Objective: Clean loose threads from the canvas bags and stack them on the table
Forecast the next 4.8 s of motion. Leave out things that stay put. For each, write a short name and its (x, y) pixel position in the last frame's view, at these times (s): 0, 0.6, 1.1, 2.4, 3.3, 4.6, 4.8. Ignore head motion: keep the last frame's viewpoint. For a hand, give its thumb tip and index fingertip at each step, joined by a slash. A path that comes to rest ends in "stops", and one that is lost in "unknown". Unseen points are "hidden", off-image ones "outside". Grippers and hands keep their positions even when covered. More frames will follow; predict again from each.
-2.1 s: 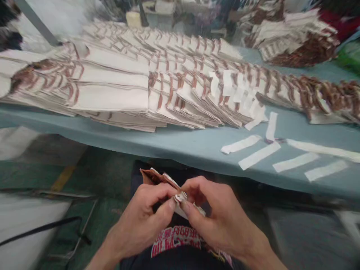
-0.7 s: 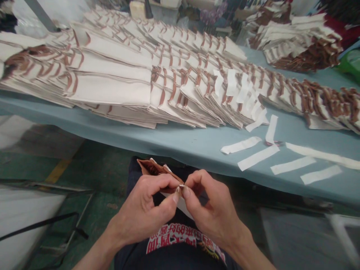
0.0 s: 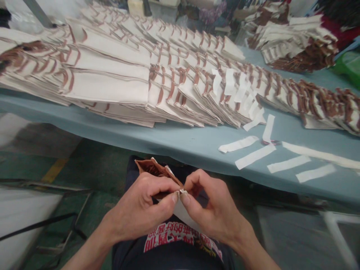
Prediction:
cream canvas bag with brown lining: (178, 199) (178, 200) (176, 190) (172, 212) (171, 218) (181, 218) (179, 212)
left hand: (175, 195)/(181, 209) (176, 194)/(182, 210) (176, 184)/(185, 203) (160, 193)/(162, 207) (169, 202)/(157, 217) (172, 189)/(159, 209) (177, 187)/(165, 206)
right hand: (183, 193)/(186, 198) (184, 190)/(188, 198) (185, 189)/(185, 192) (168, 189)/(165, 194) (176, 191)/(176, 201) (179, 186)/(180, 189) (177, 184)/(177, 187)

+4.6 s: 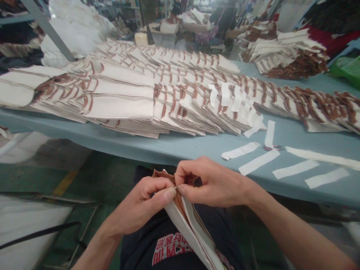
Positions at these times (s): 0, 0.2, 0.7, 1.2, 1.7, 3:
cream canvas bag with brown lining: (186, 218) (184, 214) (178, 192) (178, 189) (183, 195) (187, 190)
left hand: (177, 190)/(166, 211) (181, 190)/(171, 209) (175, 177)/(177, 194) (174, 175)/(179, 190) (186, 185)/(185, 193) (189, 176)/(187, 191)
right hand: (183, 189)/(184, 192) (181, 188)/(182, 191) (180, 179)/(185, 178) (188, 181)/(182, 184) (193, 191)/(185, 187) (195, 192)/(188, 186)

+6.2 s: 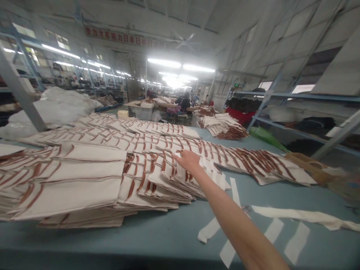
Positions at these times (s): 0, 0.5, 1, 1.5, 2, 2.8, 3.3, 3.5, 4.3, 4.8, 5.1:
white fabric strip: (178, 155) (168, 174) (129, 243) hidden outside outside outside outside outside outside outside
right hand: (177, 158)/(182, 156) (179, 157)/(182, 155) (157, 212)/(160, 222) outside outside outside outside outside outside outside outside

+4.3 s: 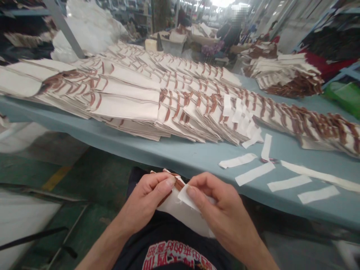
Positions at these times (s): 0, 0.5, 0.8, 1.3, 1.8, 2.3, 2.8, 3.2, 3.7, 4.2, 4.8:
cream canvas bag with brown lining: (180, 208) (180, 205) (179, 203) (179, 203) (178, 204) (175, 208) (175, 204) (176, 208) (173, 222) (172, 223) (196, 218)
white fabric strip: (187, 196) (185, 191) (185, 190) (183, 189) (185, 192) (183, 196) (182, 204) (184, 211) (186, 222) (184, 240) (188, 232)
left hand: (175, 179)/(179, 198) (176, 179)/(175, 198) (175, 180)/(175, 197) (176, 179)/(172, 198) (181, 193)/(180, 194) (173, 191)/(179, 198) (172, 195)/(184, 197) (173, 195)/(182, 201) (172, 197)/(182, 207) (169, 203)/(177, 213) (172, 200)/(188, 208)
right hand: (187, 187)/(187, 196) (184, 183)/(186, 193) (185, 181)/(186, 190) (184, 179)/(186, 189) (183, 183)/(183, 189) (180, 186)/(180, 192) (180, 192)/(183, 193) (183, 190)/(182, 191) (199, 182)/(196, 174) (187, 206)/(198, 209) (192, 196)/(197, 205)

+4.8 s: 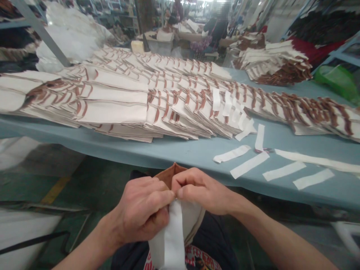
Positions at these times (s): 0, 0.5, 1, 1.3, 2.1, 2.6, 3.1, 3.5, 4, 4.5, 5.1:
cream canvas bag with brown lining: (183, 218) (167, 216) (168, 217) (168, 217) (170, 230) (166, 211) (169, 215) (187, 230) (190, 232) (187, 232) (176, 232)
white fabric strip: (175, 232) (175, 235) (173, 242) (173, 248) (163, 258) (147, 242) (133, 228) hidden hidden hidden hidden
left hand: (160, 201)/(175, 208) (165, 200)/(164, 214) (171, 205)/(151, 221) (169, 213)/(148, 235) (173, 215)/(147, 231) outside (146, 191)/(146, 200) (180, 194)/(191, 199) (181, 191)/(188, 203) (183, 193)/(185, 207) (178, 198)/(173, 206)
right hand: (179, 196)/(184, 204) (181, 200)/(180, 211) (172, 201)/(181, 210) (175, 212)/(178, 220) (179, 214)/(180, 224) (188, 268)/(194, 240) (193, 195)/(201, 199) (194, 209)/(206, 204) (191, 211)/(201, 200) (192, 212)/(200, 200) (183, 198)/(188, 199)

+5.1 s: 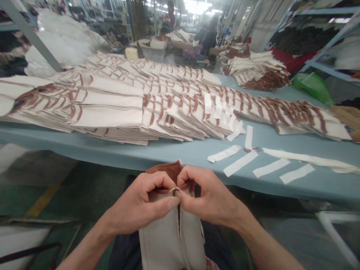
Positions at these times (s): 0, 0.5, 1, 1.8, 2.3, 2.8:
cream canvas bag with brown lining: (173, 225) (170, 228) (171, 230) (166, 239) (168, 227) (178, 217)
left hand: (175, 194)/(170, 202) (173, 196)/(169, 203) (172, 197)/(167, 209) (160, 196)/(155, 201) (168, 199)/(154, 205) (173, 188)/(154, 199)
right hand: (179, 194)/(183, 195) (178, 194)/(176, 196) (183, 196)/(179, 201) (175, 195)/(172, 201) (177, 209)/(177, 196) (170, 196)/(186, 193)

